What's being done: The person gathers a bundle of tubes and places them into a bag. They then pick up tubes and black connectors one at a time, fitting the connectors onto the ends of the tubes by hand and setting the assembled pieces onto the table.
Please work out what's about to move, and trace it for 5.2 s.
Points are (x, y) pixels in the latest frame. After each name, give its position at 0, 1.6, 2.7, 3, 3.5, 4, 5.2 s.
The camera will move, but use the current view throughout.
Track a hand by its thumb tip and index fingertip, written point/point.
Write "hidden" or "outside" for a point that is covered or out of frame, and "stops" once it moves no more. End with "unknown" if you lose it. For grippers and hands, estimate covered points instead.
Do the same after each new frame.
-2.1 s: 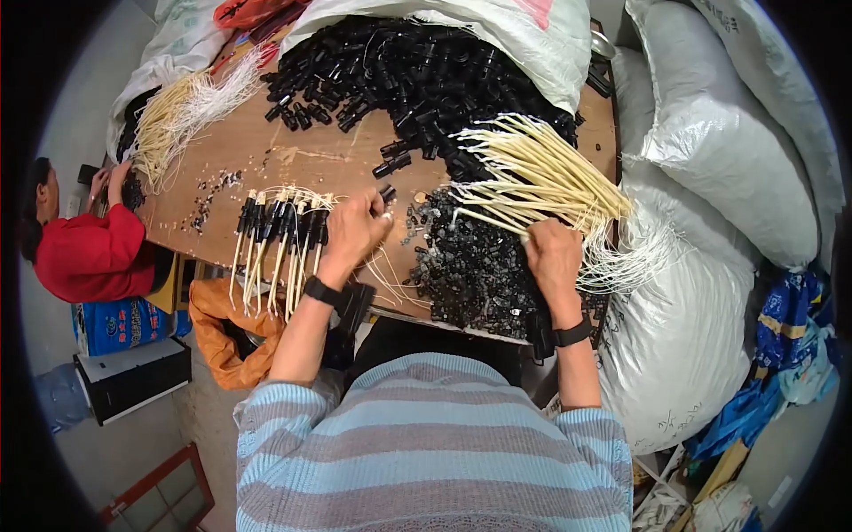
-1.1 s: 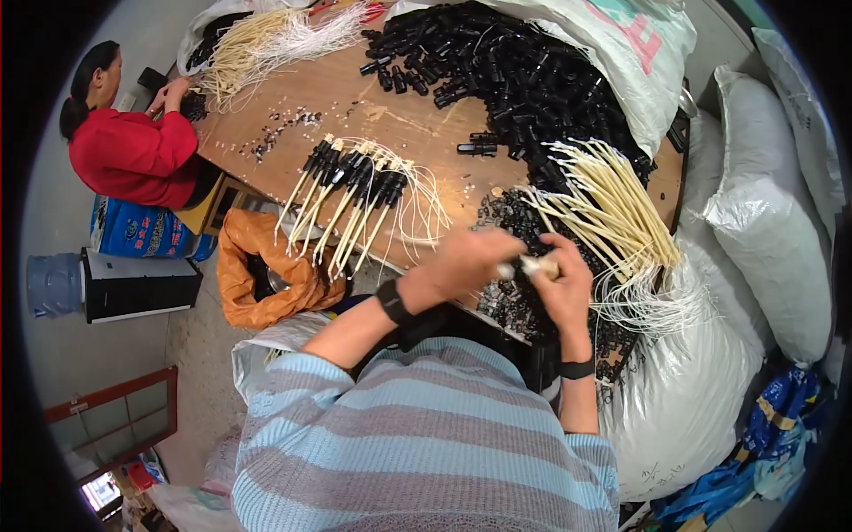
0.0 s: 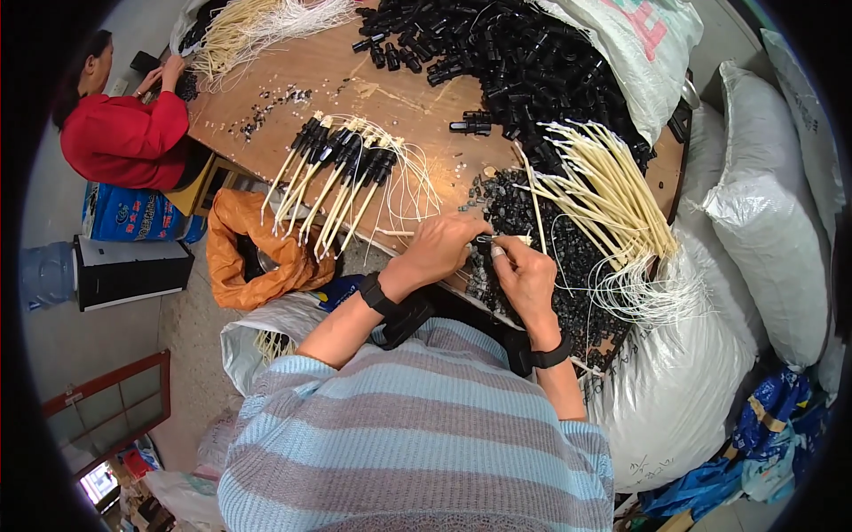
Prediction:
cream tube with white wire: (453, 237) (463, 245) (447, 254) (437, 252) (416, 246) (344, 176) (364, 206)
black plastic connector: (485, 239) (497, 243) (482, 248) (472, 245) (472, 243) (377, 163) (381, 169)
cream tube with white wire: (537, 206) (537, 206) (537, 206) (537, 206) (537, 206) (537, 206) (506, 220)
black plastic connector: (469, 128) (469, 128) (469, 128) (469, 128) (469, 128) (469, 128) (459, 182)
left hand: (460, 243)/(485, 226) (490, 247)/(506, 235) (476, 255)/(488, 241) (466, 252)/(478, 239) (461, 255)/(473, 239) (372, 174)/(381, 159) (455, 189)/(477, 173)
right hand: (499, 250)/(496, 240) (504, 248)/(504, 243) (512, 272)/(498, 246) (503, 269)/(487, 243) (480, 252)/(484, 239) (496, 234)/(493, 222) (533, 261)/(536, 248)

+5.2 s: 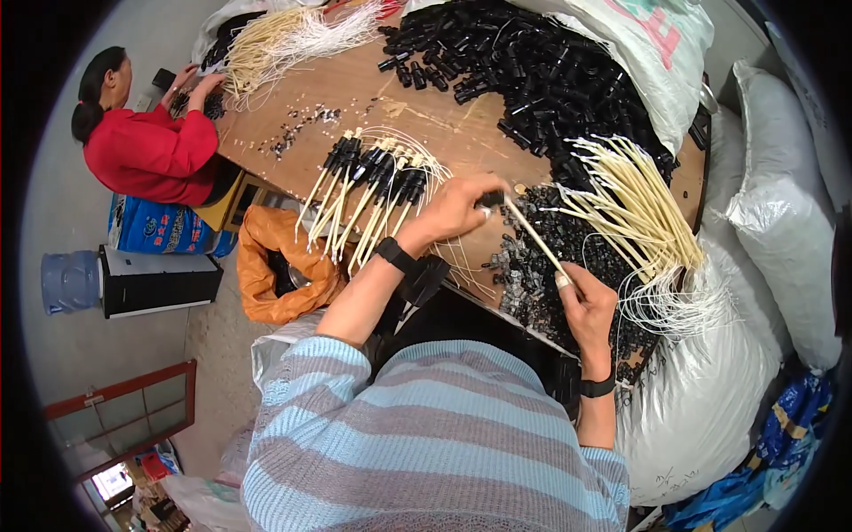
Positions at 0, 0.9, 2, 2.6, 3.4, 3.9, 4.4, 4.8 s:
cream tube with white wire: (537, 237) (457, 235) (465, 261) (487, 285) (472, 249) (477, 249) (472, 261) (475, 262)
black plastic connector: (490, 199) (477, 217) (508, 264) (512, 282) (521, 255) (521, 258) (515, 262) (511, 257)
left hand: (486, 207)/(507, 191) (483, 232)/(493, 220) (496, 270)/(523, 258) (451, 208)/(462, 186) (527, 253)/(536, 234) (515, 255)/(525, 242) (510, 267)/(523, 252) (504, 265)/(513, 253)
right hand: (564, 276)/(566, 264) (564, 281)/(567, 281) (517, 276)/(516, 260) (529, 275)/(527, 269) (530, 262)/(526, 258) (545, 261)/(540, 256) (534, 273)/(533, 258) (535, 276)/(530, 265)

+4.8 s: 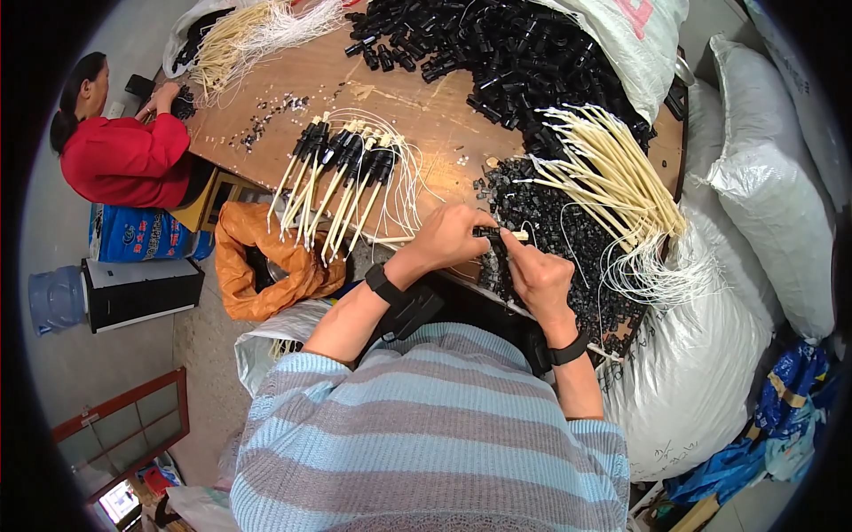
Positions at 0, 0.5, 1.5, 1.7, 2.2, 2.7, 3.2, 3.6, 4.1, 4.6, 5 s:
cream tube with white wire: (449, 238) (420, 226) (376, 205) stops
black plastic connector: (487, 233) (485, 228) (386, 168) stops
cream tube with white wire: hidden hidden hidden hidden (516, 224) (513, 227) (434, 210) (440, 223) (444, 229) (439, 246) (476, 245)
black plastic connector: (485, 108) (485, 108) (473, 151) (462, 158) (475, 182) (459, 187) (458, 197) (480, 218) (489, 235) (487, 252) (511, 251)
left hand: (480, 241)/(488, 228) (466, 230)/(476, 222) (461, 154)/(475, 142) (450, 162)/(466, 150) (468, 194)/(488, 173) (456, 196)/(474, 182) (463, 214)/(465, 208) (465, 229)/(481, 207) (474, 241)/(496, 226) (479, 238)/(488, 239) (450, 188)/(459, 172)
right hand: (512, 250)/(507, 239) (491, 236)/(499, 224) (654, 210)/(662, 202) (649, 203)/(654, 195) (554, 248)/(556, 238) (551, 263)/(550, 259) (507, 256)/(510, 247) (511, 244)/(511, 238) (502, 247)/(503, 236) (495, 252)/(494, 242) (525, 249)/(523, 244)

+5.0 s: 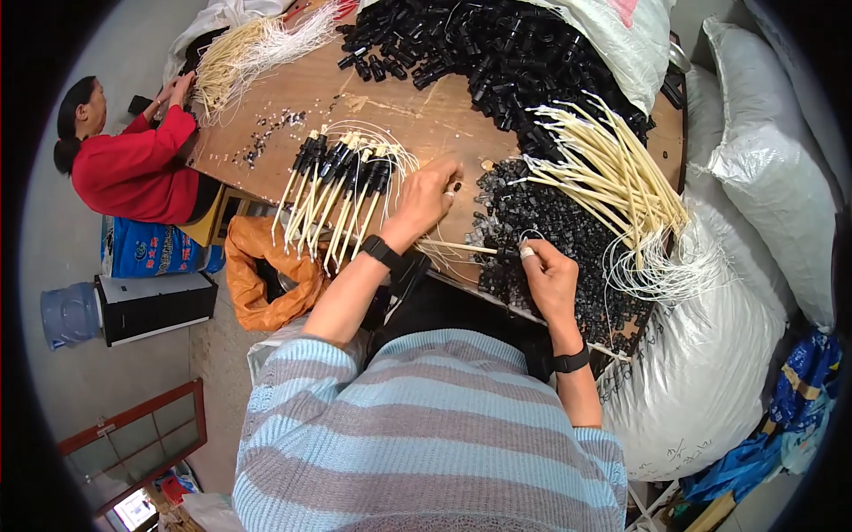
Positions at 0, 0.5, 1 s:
cream tube with white wire: (477, 249) (462, 237) (457, 228)
black plastic connector: (510, 253) (509, 237) (492, 230)
left hand: (449, 193)/(457, 177) (492, 220)/(505, 213) (491, 225)/(500, 222)

